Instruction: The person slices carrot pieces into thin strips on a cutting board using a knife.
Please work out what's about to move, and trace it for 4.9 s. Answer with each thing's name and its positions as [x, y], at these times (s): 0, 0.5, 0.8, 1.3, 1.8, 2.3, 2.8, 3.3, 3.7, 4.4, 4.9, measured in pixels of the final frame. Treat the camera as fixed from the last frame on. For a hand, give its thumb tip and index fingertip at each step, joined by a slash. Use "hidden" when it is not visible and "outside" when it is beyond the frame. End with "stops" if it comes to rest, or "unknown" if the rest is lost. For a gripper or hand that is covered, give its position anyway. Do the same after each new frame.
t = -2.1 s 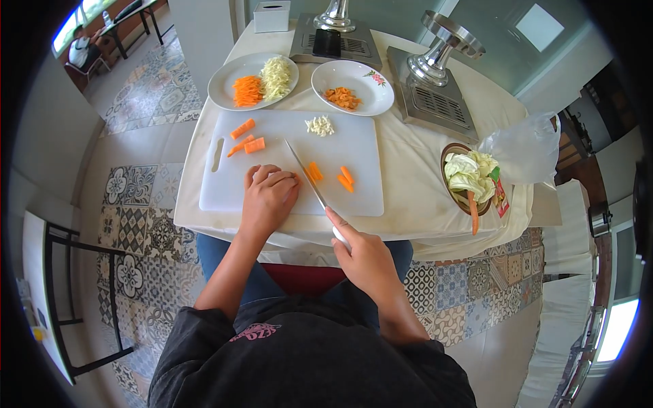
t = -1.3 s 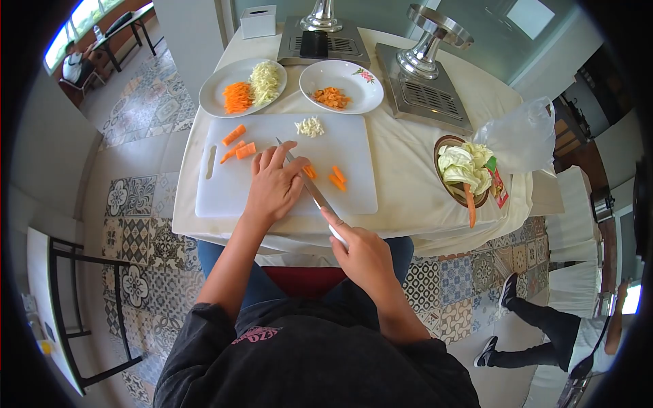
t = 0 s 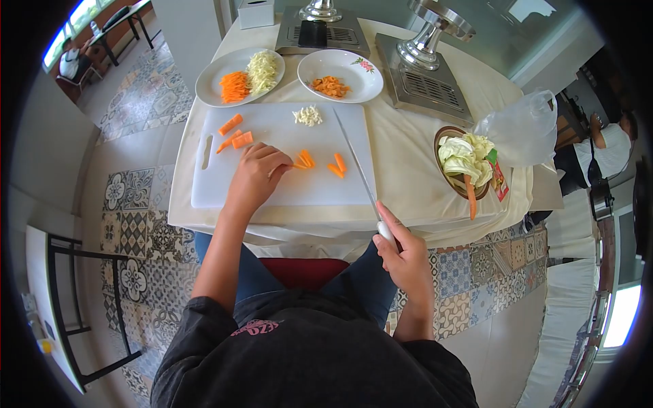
white-handled kitchen knife: [366, 185] [307, 197] [300, 194] [295, 193] [293, 194] [299, 199] [286, 184] [297, 190] stops
small carrot piece: [299, 165] [276, 169] stops
left hand: [286, 169]/[288, 165] [269, 178]/[266, 170] [278, 175]/[274, 167] stops
right hand: [376, 242]/[379, 207] [328, 243]/[323, 209] [321, 239]/[316, 203] [313, 243]/[310, 204] [310, 246]/[308, 206] [320, 250]/[316, 212] [305, 238]/[301, 203] [315, 242]/[312, 205] stops

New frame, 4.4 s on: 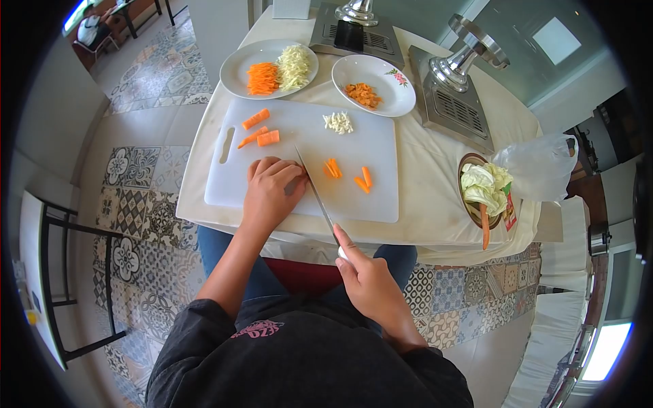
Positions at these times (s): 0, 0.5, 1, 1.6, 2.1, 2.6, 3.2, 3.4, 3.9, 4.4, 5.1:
white-handled kitchen knife: [323, 209] [323, 206] [319, 208] [323, 207] [320, 206] [322, 208] [314, 197] [313, 199] [321, 213] [334, 205] [346, 198]
small carrot piece: [305, 174] [304, 174] [305, 177] [304, 174] [303, 173] [303, 173] [304, 175] [304, 176] [304, 176] [302, 177] [324, 173]
left hand: [301, 181]/[301, 174] [302, 181]/[300, 175] [299, 181]/[299, 176] [299, 180]/[297, 176] [298, 180]/[297, 177] [299, 180]/[297, 177] [298, 181]/[297, 178] [297, 182]/[294, 179] [297, 183]/[295, 180] [296, 181]/[295, 177] [312, 180]/[319, 169]
right hand: [337, 261]/[339, 223] [337, 258]/[338, 221] [332, 263]/[333, 226] [337, 259]/[338, 222] [335, 260]/[336, 220] [338, 261]/[337, 226] [328, 250]/[328, 215] [327, 253]/[326, 218] [338, 264]/[336, 228] [348, 259]/[349, 222] [360, 252]/[358, 219]

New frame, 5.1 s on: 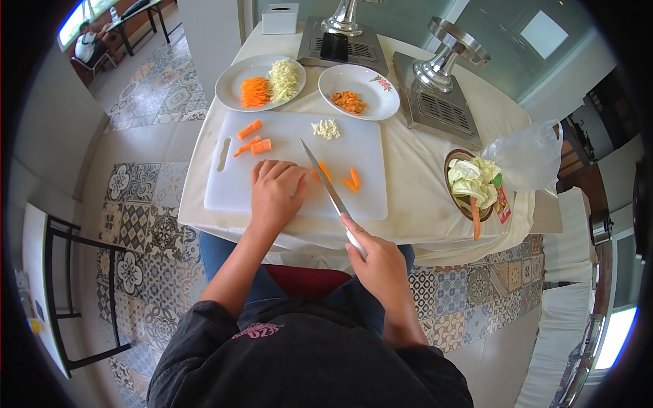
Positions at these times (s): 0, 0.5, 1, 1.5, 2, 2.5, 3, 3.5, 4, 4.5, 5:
white-handled kitchen knife: [334, 196] [334, 201] [394, 196] [385, 195] [376, 193] [341, 204] [328, 207] [319, 205] [324, 212] [313, 195] [327, 220]
small carrot piece: [350, 185] [350, 185] [352, 187] [343, 204] [339, 210] [323, 198] [305, 185] stops
left hand: [302, 182]/[308, 172] [311, 172]/[317, 159] [343, 191]/[347, 182] [331, 200]/[336, 199] [331, 204]/[333, 204] [288, 179]/[293, 172] [297, 190]/[300, 184] stops
right hand: [350, 247]/[346, 215] [352, 250]/[345, 219] [392, 243]/[398, 214] [386, 245]/[393, 214] [379, 246]/[385, 214] [355, 257]/[354, 226] [342, 253]/[341, 222] [334, 252]/[332, 219] [340, 259]/[339, 225] [325, 238]/[324, 207] [343, 271]/[342, 238]

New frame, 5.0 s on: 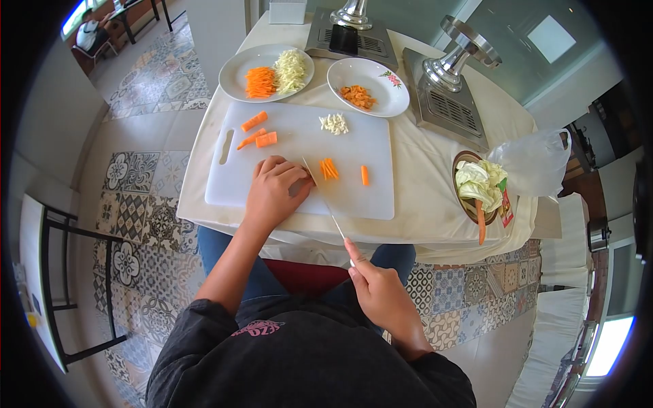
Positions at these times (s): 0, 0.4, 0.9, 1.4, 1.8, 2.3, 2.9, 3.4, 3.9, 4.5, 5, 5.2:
white-handled kitchen knife: [335, 219] [337, 222] [327, 202] [329, 210] [329, 211] [334, 223] [318, 196] [334, 225] [322, 205] [325, 208] stops
right hand: [349, 273]/[349, 239] [355, 274]/[352, 242] [341, 251]/[339, 219] [343, 257]/[342, 223] [344, 258]/[342, 225] [353, 276]/[351, 243] [328, 242]/[329, 206] [350, 279]/[348, 247] [335, 256]/[334, 221] [338, 259]/[339, 222] [340, 257]/[338, 225] [340, 261]/[339, 228]

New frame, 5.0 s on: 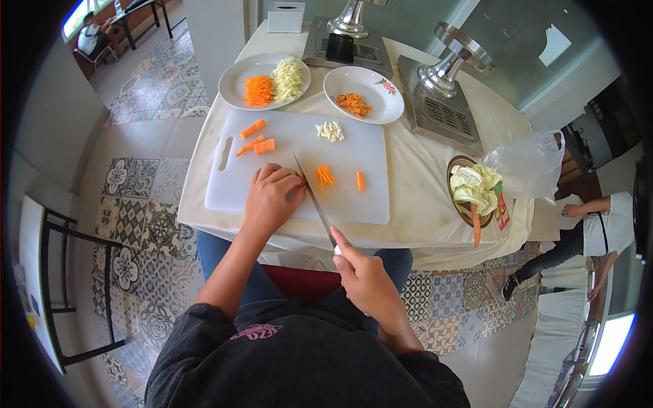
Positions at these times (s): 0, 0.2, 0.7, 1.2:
right hand: [335, 259]/[334, 229] [336, 263]/[335, 232] [325, 249]/[325, 219] [336, 275]/[337, 241]

